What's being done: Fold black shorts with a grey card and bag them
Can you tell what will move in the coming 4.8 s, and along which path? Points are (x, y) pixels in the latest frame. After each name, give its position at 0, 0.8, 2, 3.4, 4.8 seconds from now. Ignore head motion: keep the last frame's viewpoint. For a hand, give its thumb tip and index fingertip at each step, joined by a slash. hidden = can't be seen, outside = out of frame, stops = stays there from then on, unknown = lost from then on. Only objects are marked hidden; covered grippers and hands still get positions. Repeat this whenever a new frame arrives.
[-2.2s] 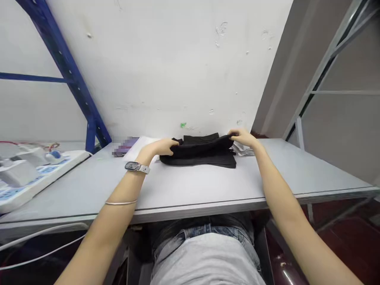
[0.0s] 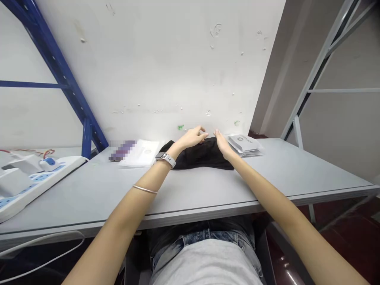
black shorts: (199, 151) (199, 151) (195, 151) (192, 154) (183, 155)
left hand: (207, 134)/(205, 133) (194, 151)/(188, 144) (187, 150)/(182, 139) (203, 155)/(201, 150) (158, 153)/(154, 156)
right hand: (216, 130)/(215, 128) (206, 146)/(209, 142) (203, 144)/(205, 137) (205, 142)/(207, 137) (179, 166)/(181, 148)

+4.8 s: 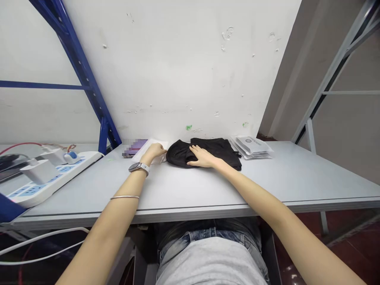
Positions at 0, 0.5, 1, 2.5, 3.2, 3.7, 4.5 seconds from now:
black shorts: (191, 154) (190, 155) (193, 155) (198, 159) (198, 160) (200, 157) hidden
frosted plastic bag with logo: (152, 150) (174, 152) (181, 152) (181, 151) (184, 151) (187, 150) (189, 148)
left hand: (167, 151)/(163, 154) (182, 148)/(182, 151) (185, 152)/(186, 156) (197, 148)/(202, 148) (199, 148)/(203, 149) unknown
right hand: (187, 164)/(189, 147) (191, 153)/(190, 147) (193, 149)/(194, 142) (194, 157)/(192, 155) (195, 157)/(190, 157) (197, 160)/(195, 158) (193, 157)/(193, 155)

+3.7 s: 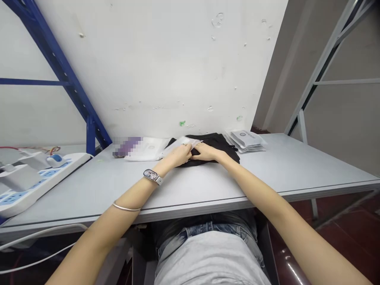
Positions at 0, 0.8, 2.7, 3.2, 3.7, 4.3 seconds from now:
frosted plastic bag with logo: (180, 146) (182, 144) (195, 145) (196, 145) (192, 149) (192, 151)
right hand: (191, 157)/(189, 154) (187, 153)/(187, 151) (191, 151)/(188, 145) (185, 152)/(183, 154) (213, 156)/(215, 155) (193, 150)/(190, 144)

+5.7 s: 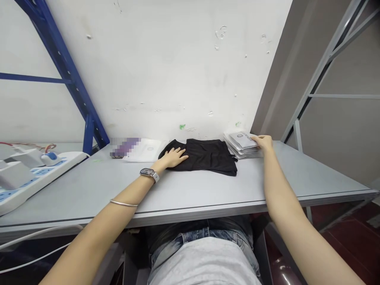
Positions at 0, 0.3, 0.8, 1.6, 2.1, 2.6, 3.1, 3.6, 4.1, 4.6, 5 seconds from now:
black shorts: (201, 155) (201, 155) (199, 154) (198, 153) (199, 151) (197, 151) (195, 152) (189, 155) (184, 154) (197, 154) (190, 155)
left hand: (188, 156)/(185, 149) (188, 156)/(185, 150) (181, 151)/(182, 153) (166, 164)/(177, 160) (173, 157)/(177, 156) unknown
right hand: (251, 138)/(254, 138) (242, 133)/(245, 130) (214, 149)/(215, 145) (223, 158)/(223, 157) (220, 145)/(217, 143) (234, 139)/(234, 139) (225, 140)/(225, 141) (191, 148)/(191, 139) (185, 158)/(187, 151) (215, 128)/(216, 124) (194, 157)/(196, 150)

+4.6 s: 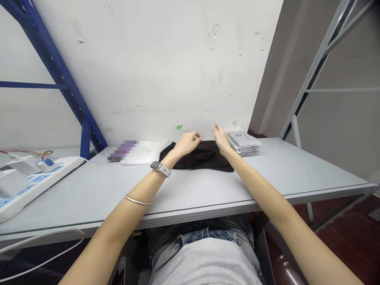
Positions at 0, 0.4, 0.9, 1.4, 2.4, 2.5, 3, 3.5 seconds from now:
black shorts: (195, 154) (189, 156) (179, 150) (191, 155) (178, 156) stops
left hand: (201, 139)/(200, 141) (191, 155)/(187, 150) (172, 140)/(173, 128) (201, 143)/(201, 143) (162, 148)/(156, 148) (161, 149)/(155, 149) (159, 152)/(155, 155) (160, 147)/(160, 149)
right hand: (212, 127)/(213, 124) (192, 158)/(194, 150) (209, 129)/(213, 124) (207, 131)/(211, 125) (175, 168)/(180, 149) (175, 171)/(180, 150) (177, 162)/(181, 151) (180, 158)/(181, 151)

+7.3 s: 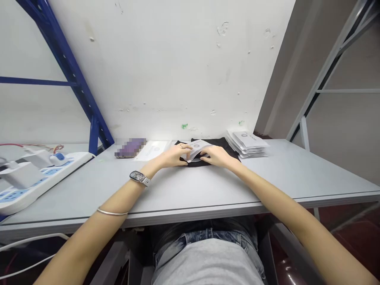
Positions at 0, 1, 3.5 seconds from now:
frosted plastic bag with logo: (197, 149) (196, 149) (248, 137)
left hand: (187, 163)/(187, 160) (174, 156)/(172, 159) (192, 157)/(192, 155)
right hand: (201, 158)/(199, 158) (223, 153)/(221, 156) (258, 136)/(262, 134)

